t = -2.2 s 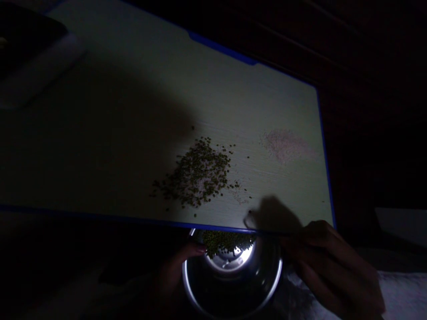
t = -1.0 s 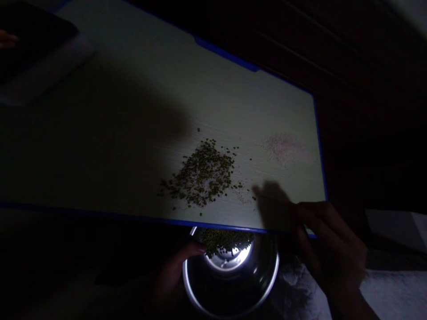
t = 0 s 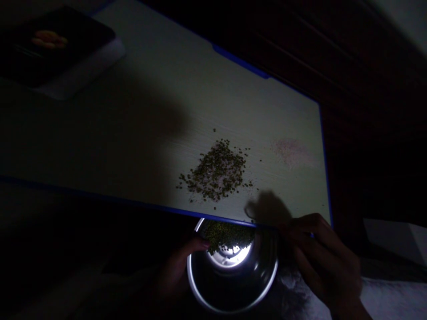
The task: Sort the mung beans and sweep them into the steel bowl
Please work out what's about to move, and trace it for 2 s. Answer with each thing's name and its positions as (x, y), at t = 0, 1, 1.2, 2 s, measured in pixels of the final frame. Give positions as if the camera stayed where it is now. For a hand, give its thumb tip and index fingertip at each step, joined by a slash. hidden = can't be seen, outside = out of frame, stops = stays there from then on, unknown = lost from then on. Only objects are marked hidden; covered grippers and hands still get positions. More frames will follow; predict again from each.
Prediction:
small clear plastic spoon: (267, 221) (285, 178) (279, 168) (282, 222)
left hand: (211, 241)/(214, 237) (203, 238)/(202, 238) (208, 236)/(205, 231) (202, 235)/(210, 229)
right hand: (292, 247)/(282, 232) (300, 199)/(295, 184) (299, 188)/(294, 175) (304, 248)/(304, 235)

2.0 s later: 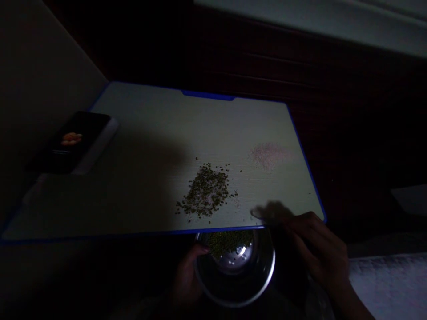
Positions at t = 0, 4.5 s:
small clear plastic spoon: (269, 220) (251, 195)
left hand: (210, 248)/(216, 241) (205, 232)/(212, 231)
right hand: (293, 238)/(286, 227) (273, 203)/(259, 195)

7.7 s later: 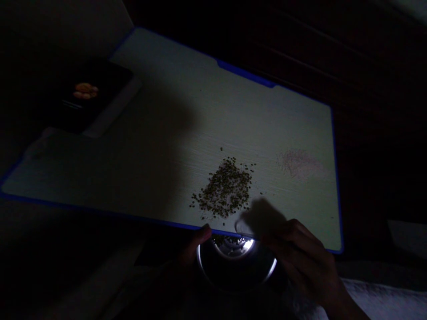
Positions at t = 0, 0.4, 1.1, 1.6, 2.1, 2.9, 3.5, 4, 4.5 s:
steel bowl: (237, 258) (237, 259) (237, 259) (227, 265) (220, 265) stops
small clear plastic spoon: (252, 233) (273, 192) (254, 233) (235, 234) (272, 220) (261, 213) (262, 227) (263, 224) (260, 233)
left hand: (212, 227)/(215, 224) (212, 227)/(215, 223) (212, 227)/(216, 220) (201, 230)/(208, 220) (197, 241)/(200, 224) (193, 236)/(198, 224) (196, 238)/(201, 233) stops
right hand: (281, 252)/(268, 242) (293, 214)/(285, 203) (280, 248)/(267, 236) (265, 250)/(250, 243) (293, 243)/(287, 235) (283, 233)/(274, 223) (280, 254)/(275, 240) (282, 248)/(276, 236) (281, 255)/(273, 244)

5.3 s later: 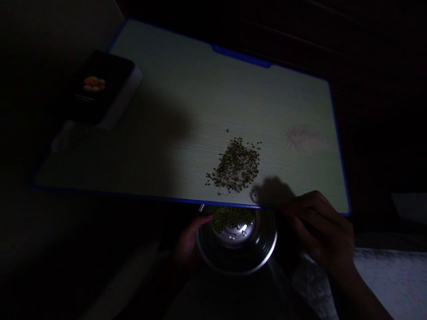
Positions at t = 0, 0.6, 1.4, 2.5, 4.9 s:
small clear plastic spoon: (268, 203) (264, 199) (270, 190) (261, 199) (267, 151)
left hand: (208, 218)/(211, 216) (209, 219)/(210, 215) (210, 218)/(213, 214) (209, 218)/(214, 214) (203, 205)/(211, 206)
right hand: (290, 219)/(281, 208) (284, 217)/(276, 204) (289, 211)/(283, 198) (283, 219)/(274, 206) (281, 161)/(272, 156)

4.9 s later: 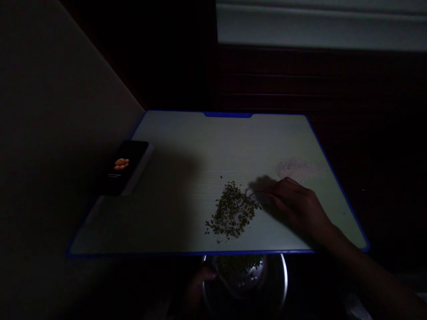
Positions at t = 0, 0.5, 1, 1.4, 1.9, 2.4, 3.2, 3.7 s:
steel bowl: (245, 284) (251, 292) (255, 292) stops
small clear plastic spoon: (259, 192) (276, 206) (273, 227) (271, 232) (274, 234) (267, 242) (270, 235) (271, 241)
left hand: (211, 253)/(219, 251) (224, 273)/(230, 265) (226, 273)/(229, 265) (227, 276)/(231, 267) (226, 277)/(230, 270) (226, 279)/(230, 270) (228, 278)/(233, 267) (227, 279)/(232, 267)
right hand: (273, 201)/(264, 196) (298, 222)/(289, 214) (292, 243)/(281, 231) (294, 245)/(281, 233) (295, 247)/(282, 234) (289, 253)/(276, 242) (291, 253)/(278, 238) (298, 261)/(285, 247)

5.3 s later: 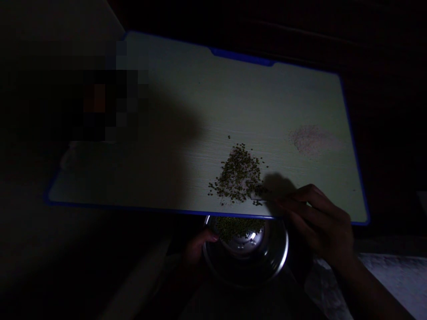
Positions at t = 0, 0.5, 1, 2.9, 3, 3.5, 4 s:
small clear plastic spoon: (271, 197) (267, 215) (289, 189) (286, 217) (286, 217) (286, 217) (282, 215)
right hand: (289, 216)/(279, 203) (295, 236)/(288, 224) (305, 212)/(300, 196) (314, 239)/(308, 226) (312, 239)/(306, 225) (311, 238)/(304, 225) (304, 234)/(298, 220)

